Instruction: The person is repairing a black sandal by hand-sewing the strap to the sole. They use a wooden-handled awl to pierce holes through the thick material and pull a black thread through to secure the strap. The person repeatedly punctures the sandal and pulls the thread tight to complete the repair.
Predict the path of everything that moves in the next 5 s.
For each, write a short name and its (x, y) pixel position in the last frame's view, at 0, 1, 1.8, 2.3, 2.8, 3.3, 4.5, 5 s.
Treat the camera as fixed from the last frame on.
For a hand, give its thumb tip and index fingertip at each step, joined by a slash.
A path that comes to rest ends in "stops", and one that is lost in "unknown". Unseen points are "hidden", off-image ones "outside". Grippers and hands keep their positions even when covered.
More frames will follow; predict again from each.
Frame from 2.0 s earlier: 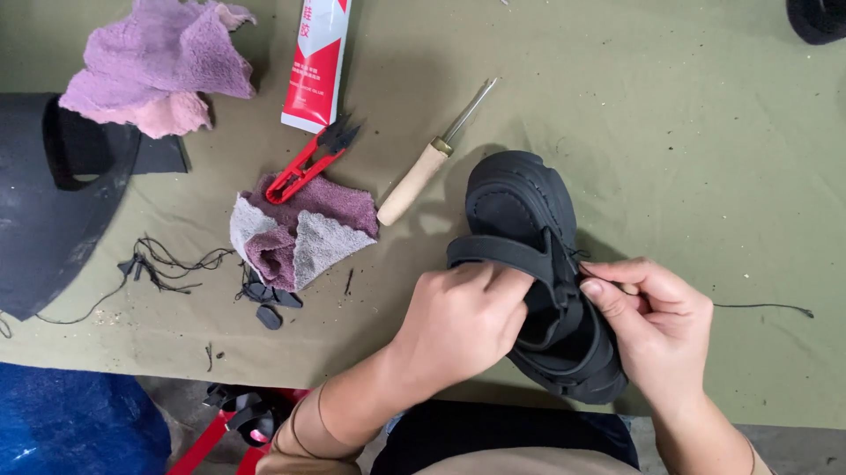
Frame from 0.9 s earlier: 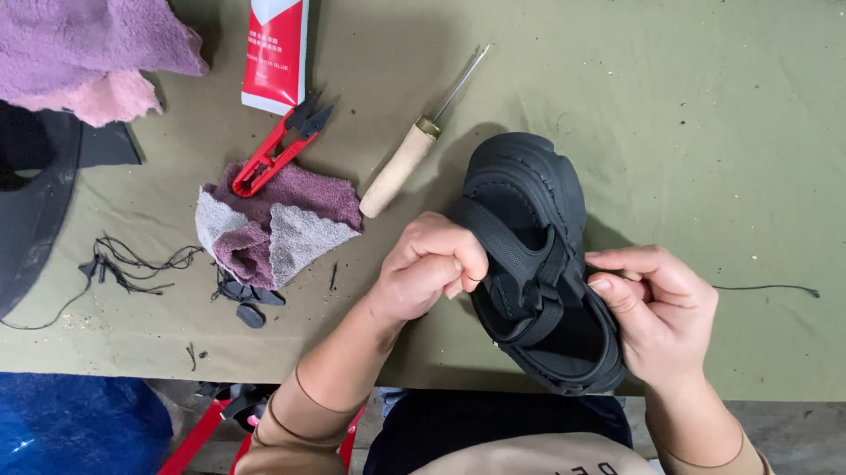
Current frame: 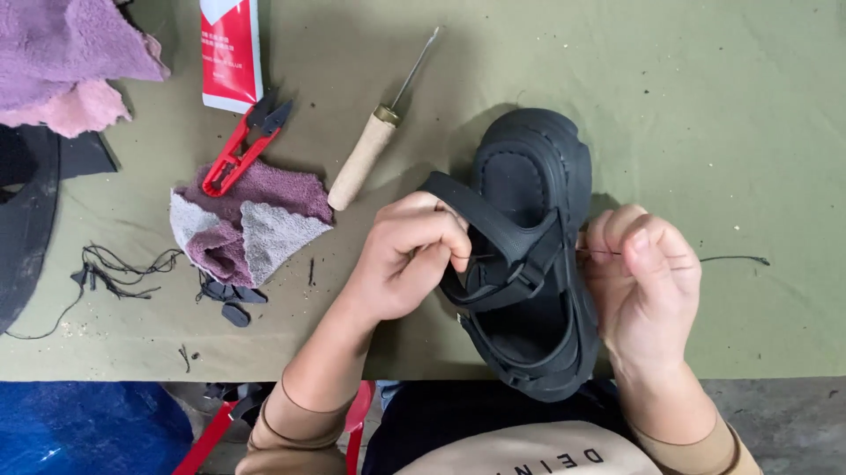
black sandal: (526, 253) (552, 242) (547, 257) (537, 257) (529, 269) (531, 271) (526, 270) (555, 271)
long black sewing thread: (707, 259) (753, 234) (746, 264) (738, 281) (721, 274) (702, 258) (689, 264) (723, 268)
left hand: (441, 239)/(454, 268) (474, 262)/(466, 296) (546, 302)/(564, 265) (518, 283)/(524, 287) (488, 308)/(494, 302) (467, 288)/(474, 301) (450, 285)/(456, 306) (511, 263)/(527, 276)
right hand: (635, 238)/(630, 272) (670, 254)/(643, 281) (671, 251)/(645, 278) (663, 259)/(636, 287) (666, 259)/(637, 295) (665, 233)/(637, 280) (676, 232)/(652, 270) (698, 153)/(678, 208)

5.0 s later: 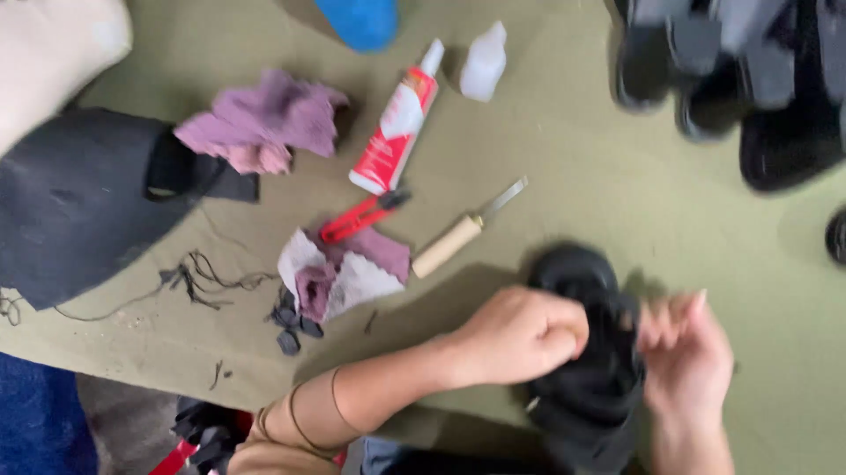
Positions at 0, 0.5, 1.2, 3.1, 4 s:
black sandal: (588, 359) (605, 353) (618, 359) (566, 361) (550, 351)
long black sewing thread: (715, 383) (738, 394) (746, 397) hidden (742, 378)
left hand: (565, 340)/(574, 354) (575, 382)/(580, 388) (597, 381)/(599, 396) (489, 341)/(508, 356) (481, 329)/(506, 343)
right hand: (696, 297)/(681, 333) (710, 286)/(688, 318) (706, 295)/(691, 303) outside (586, 317)/(608, 271)

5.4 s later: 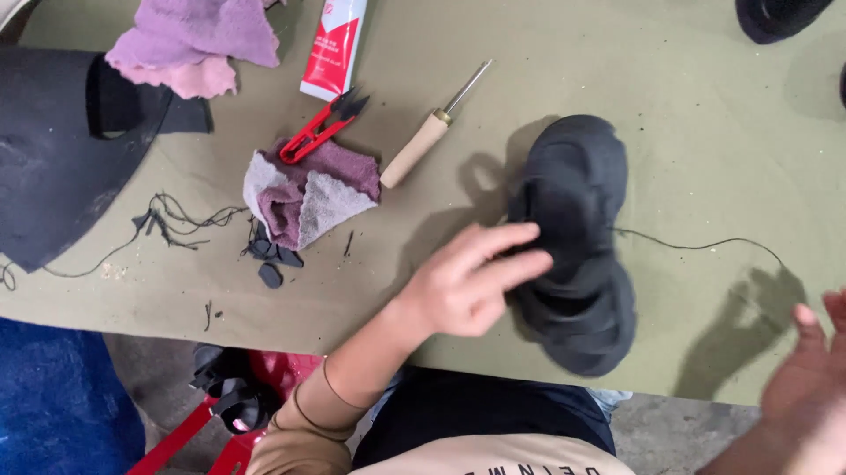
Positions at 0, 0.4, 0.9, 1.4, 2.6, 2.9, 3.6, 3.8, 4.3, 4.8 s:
black sandal: (575, 244) (614, 236) (620, 234) (574, 231) (540, 243) (546, 247) (552, 237) (555, 236) (554, 229) (542, 221)
wooden-handled awl: (432, 131) (432, 131) (432, 131) (432, 131) (432, 131) (432, 131) (435, 165) (501, 261) (531, 108) (562, 124)
long black sewing thread: (720, 243) (720, 243) (720, 243) (720, 243) (720, 243) (720, 243) (720, 243) (720, 243) (720, 243) (736, 210)
left hand: (504, 277)/(536, 258) (422, 262)/(453, 236) (543, 233)/(570, 207) (593, 242)/(556, 230) (457, 228)/(457, 193) (353, 216)/(363, 201) (422, 211)/(423, 179) (502, 283)/(481, 253) (573, 127)/(541, 114) (572, 139)/(565, 87)

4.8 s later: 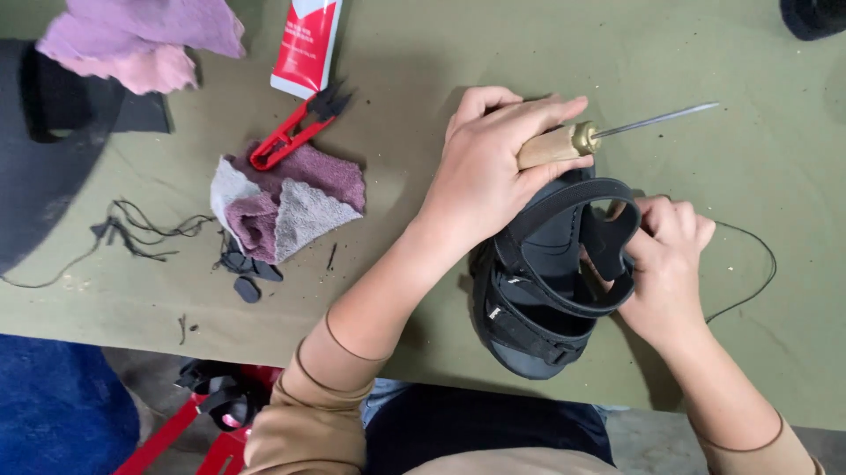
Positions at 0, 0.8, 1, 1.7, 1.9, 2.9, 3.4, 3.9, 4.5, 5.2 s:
black sandal: (545, 251) (545, 252) (547, 254) (549, 254) (552, 254) (536, 281) (544, 290) (565, 274) (564, 258) (562, 260)
wooden-handled awl: (571, 141) (576, 146) (578, 149) (578, 159) (580, 161) (501, 144) (487, 132) (538, 144) (457, 276) (474, 294)
long black sewing thread: (760, 243) (667, 266) (691, 257) (697, 258) (704, 258) hidden hidden (769, 288) stops
left hand: (583, 165)/(578, 104) (585, 178)/(573, 152) (587, 180)/(573, 153) (577, 182)/(568, 163) (576, 180)/(565, 164) (553, 187)/(555, 172) (559, 192)/(564, 169) (577, 163)/(574, 142) (500, 315)/(487, 301) (475, 351)/(444, 314)
right hand: (587, 244)/(603, 237) (729, 253)/(683, 269) (722, 233)/(676, 247) stops

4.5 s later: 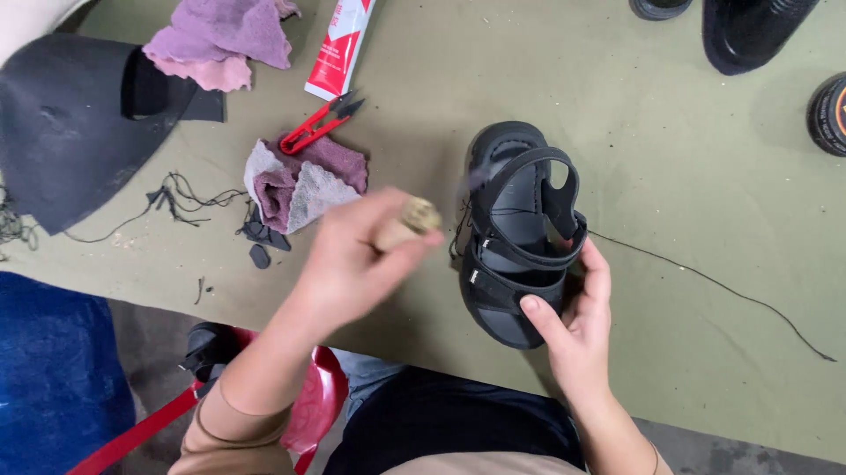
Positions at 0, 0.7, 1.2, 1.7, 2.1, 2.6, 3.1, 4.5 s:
wooden-handled awl: (414, 219) (429, 239) (486, 240) (484, 233) (486, 241) (489, 251) (490, 253) (487, 238)
left hand: (437, 238)/(429, 227) (418, 273)/(397, 239) (473, 259)/(448, 247) (464, 249)/(447, 237) (455, 252)/(468, 252) (464, 265)/(476, 268) (467, 268)/(476, 273) (447, 262)/(505, 230)
right hand: (528, 299)/(575, 235) (533, 297)/(593, 240) (536, 299)/(587, 238) (537, 300)/(587, 239) (538, 301)/(585, 239) (539, 301)/(580, 240) (541, 300)/(579, 240) (553, 298)/(590, 235)

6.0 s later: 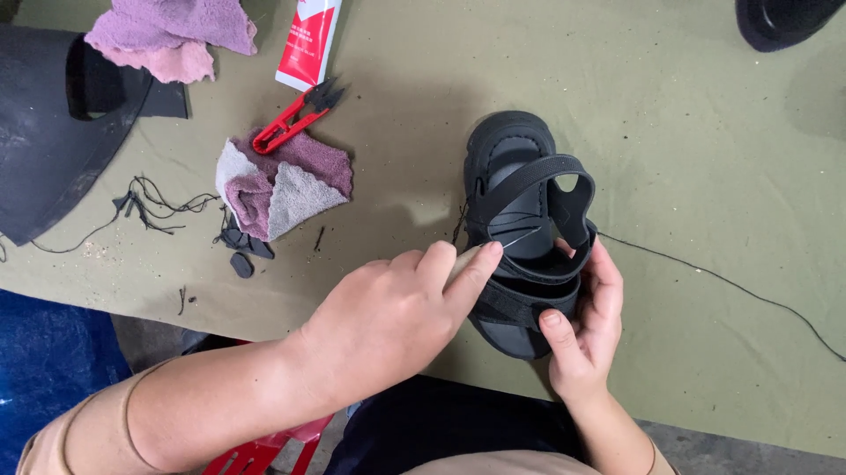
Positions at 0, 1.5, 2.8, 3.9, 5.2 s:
black sandal: (522, 235) (530, 222) (527, 210) (526, 205) (470, 237)
wooden-handled awl: (471, 259) (486, 244) (489, 251) (496, 244) (417, 242)
left hand: (430, 286)/(491, 249) (482, 265)/(454, 258) (488, 272)/(465, 259) (496, 267)/(477, 250) (409, 255)/(412, 221)
right hand: (552, 316)/(594, 244) (540, 299)/(553, 258) (554, 289)/(549, 260) (553, 286)/(550, 254) (443, 337)/(452, 284)

